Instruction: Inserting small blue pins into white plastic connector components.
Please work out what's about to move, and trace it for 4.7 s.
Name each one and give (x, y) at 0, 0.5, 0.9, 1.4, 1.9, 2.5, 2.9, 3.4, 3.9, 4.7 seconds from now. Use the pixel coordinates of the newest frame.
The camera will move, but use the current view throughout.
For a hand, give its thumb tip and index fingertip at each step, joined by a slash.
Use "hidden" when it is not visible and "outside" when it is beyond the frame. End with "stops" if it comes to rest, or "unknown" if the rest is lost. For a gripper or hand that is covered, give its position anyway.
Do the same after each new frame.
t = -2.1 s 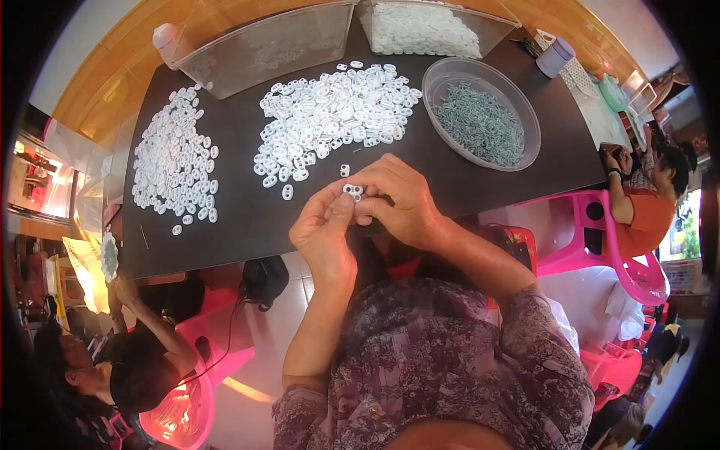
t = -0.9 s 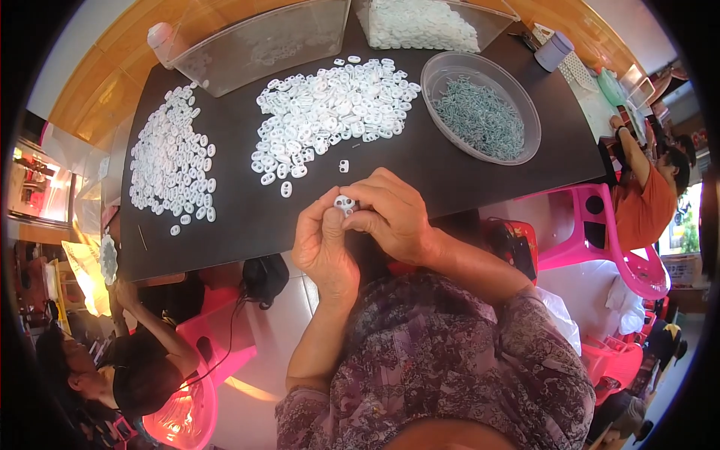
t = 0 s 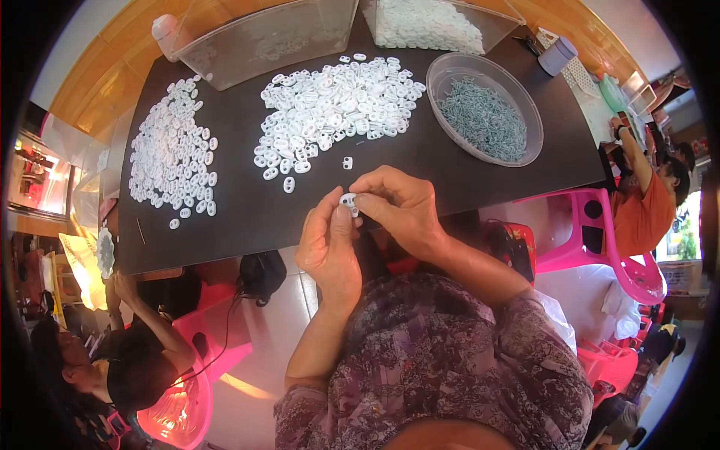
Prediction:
right hand: (360, 202)/(357, 195) (359, 199)/(354, 193) (359, 201)/(358, 191) (357, 208)/(353, 190) (357, 210)/(353, 193) (358, 212)/(353, 193) (360, 208)/(350, 191) (359, 205)/(353, 196) (354, 214)/(349, 195) (352, 220)/(350, 201)

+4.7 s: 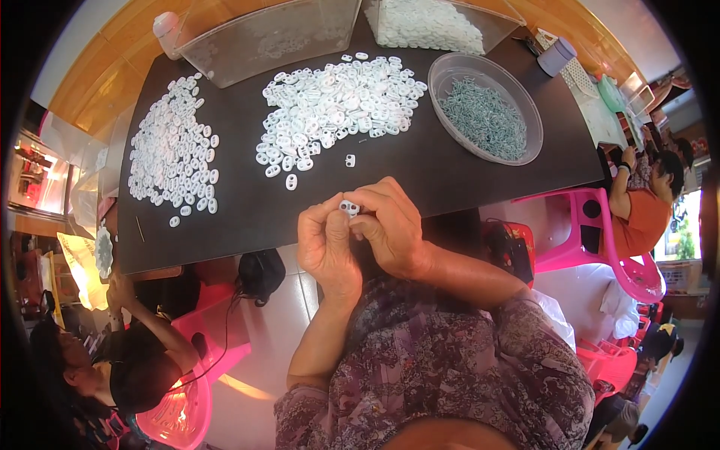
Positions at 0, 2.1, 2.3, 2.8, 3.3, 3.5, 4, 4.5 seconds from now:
small white connector insert: (350, 161) hidden hidden (355, 164) (355, 172) (354, 176) (350, 182) (346, 188)
small blue pin: (363, 141) hidden hidden hidden hidden hidden hidden (355, 188)
left hand: (337, 214)/(339, 202) (349, 173)/(351, 170) (352, 173)/(351, 168) (346, 168)/(347, 156) (347, 171)/(351, 172) (348, 174)/(352, 174) (352, 178)/(355, 172) (346, 188)/(348, 183)
right hand: (355, 218)/(353, 198) (372, 148)/(371, 145) (371, 150)/(371, 147) (379, 163)/(378, 156) (367, 176)/(362, 174) (365, 182)/(362, 177) (372, 185)/(363, 179) (362, 193)/(361, 181)

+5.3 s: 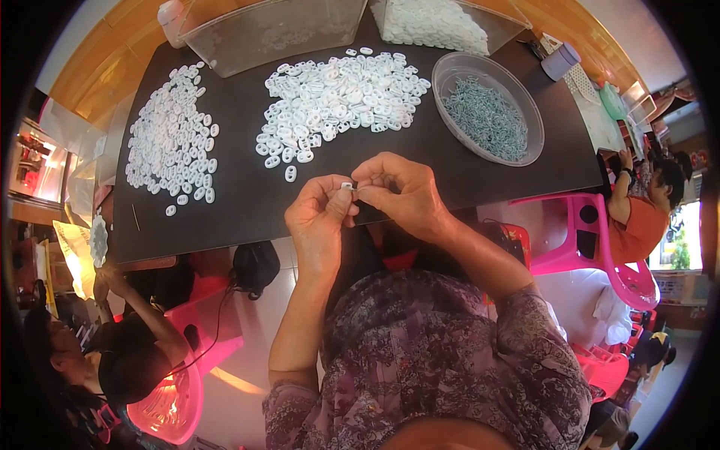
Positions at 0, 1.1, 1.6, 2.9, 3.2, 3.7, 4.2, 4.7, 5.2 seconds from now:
small white connector insert: (347, 186) (347, 184) (351, 188) (343, 178) (333, 171) stops
small blue pin: (354, 188) hidden hidden (352, 176) (342, 168) stops
white oval two-hole connector: hidden hidden hidden (361, 136) (358, 158) (347, 174) (345, 179) (345, 183) (382, 148)
left hand: (348, 186)/(350, 184) (347, 188)/(351, 179) (352, 189)/(354, 185) (343, 182)/(343, 172) (334, 171)/(334, 167) (326, 169)/(328, 166) (327, 172)/(330, 170) stops
right hand: (361, 192)/(359, 179) (364, 183)/(365, 180) (362, 184)/(362, 185) (373, 139)/(374, 138) (371, 157)/(368, 169) (367, 184)/(360, 174) (358, 186)/(362, 181) (354, 193)/(356, 181) (387, 156)/(391, 147)

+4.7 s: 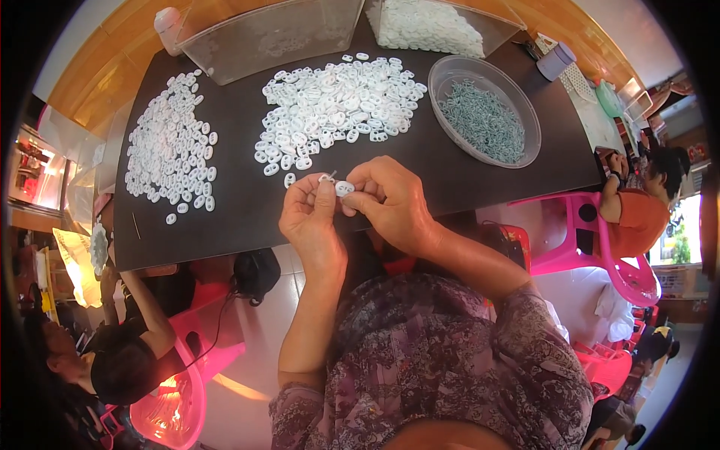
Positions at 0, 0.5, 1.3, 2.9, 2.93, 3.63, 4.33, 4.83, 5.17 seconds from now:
small white connector insert: (325, 179) (328, 179) (336, 182) hidden hidden (337, 180) (341, 185) (343, 190) (341, 191)
small blue pin: (333, 173) (336, 174) (344, 178) hidden hidden (346, 176) (349, 180) (350, 186) hidden
white oval two-hole connector: (344, 189) (380, 153) hidden hidden hidden hidden hidden hidden hidden
white oval two-hole connector: hidden hidden hidden (356, 151) (356, 152) (358, 168) (361, 178) (356, 176) (353, 177)
right hand: (354, 198)/(355, 186) (386, 161)/(389, 151) outside (369, 151)/(365, 146) (368, 152)/(363, 147) (365, 166)/(357, 166) (369, 181)/(362, 171) (365, 172)/(359, 165) (362, 174)/(357, 166)

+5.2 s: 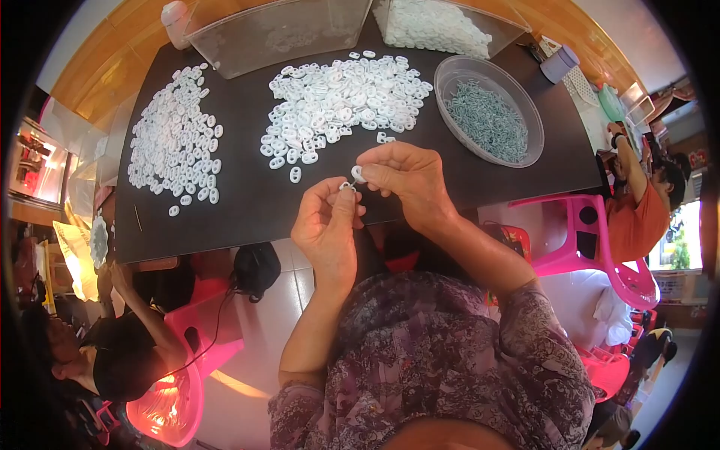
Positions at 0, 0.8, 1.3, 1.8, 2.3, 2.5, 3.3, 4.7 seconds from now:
white oval two-hole connector: (359, 173) (352, 182) (356, 183) (357, 187) (360, 185) (361, 185) (368, 194) (370, 199)
left hand: (346, 189)/(343, 181) (348, 191)/(347, 182) (354, 195)/(350, 182) (355, 194)/(350, 178) (357, 192)/(353, 175) (355, 190)/(353, 176) (362, 199)/(359, 181) (363, 206)/(362, 187)
right hand: (367, 170)/(362, 162) (365, 181)/(359, 178) (368, 179)/(363, 177) (372, 181)/(364, 179) (373, 195)/(368, 182) (372, 202)/(368, 180) (376, 207)/(376, 186) (376, 209)/(378, 188)

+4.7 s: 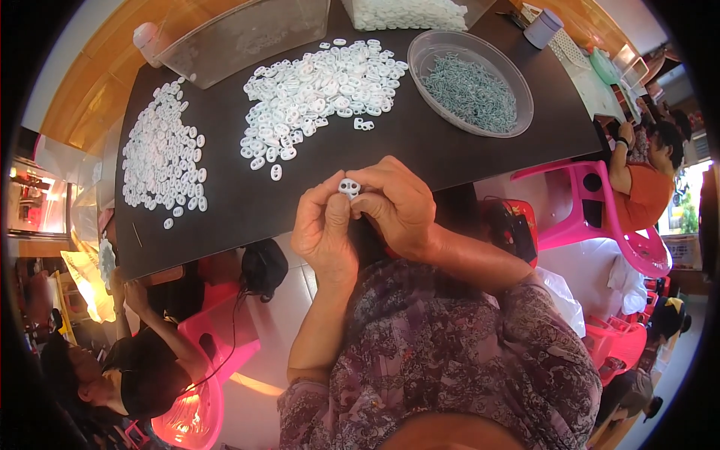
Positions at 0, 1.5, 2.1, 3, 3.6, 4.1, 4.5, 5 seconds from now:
white oval two-hole connector: (349, 187) outside hidden hidden hidden hidden hidden hidden
small white connector insert: (368, 125) (368, 125) (368, 125) (361, 140) (355, 151) (346, 163) (357, 173) (340, 180)
left hand: (341, 195)/(339, 176) (460, 290)/(471, 285) (467, 302)/(472, 297) (453, 286)/(454, 285) (349, 173)/(340, 155) (347, 164)/(344, 159) (352, 170)/(349, 163) (343, 180)/(343, 175)
right hand: (357, 196)/(354, 175) outside outside (375, 131)/(378, 127) (364, 143)/(365, 151) (366, 159)/(362, 165) (365, 166)/(360, 166) (351, 107)/(350, 100)

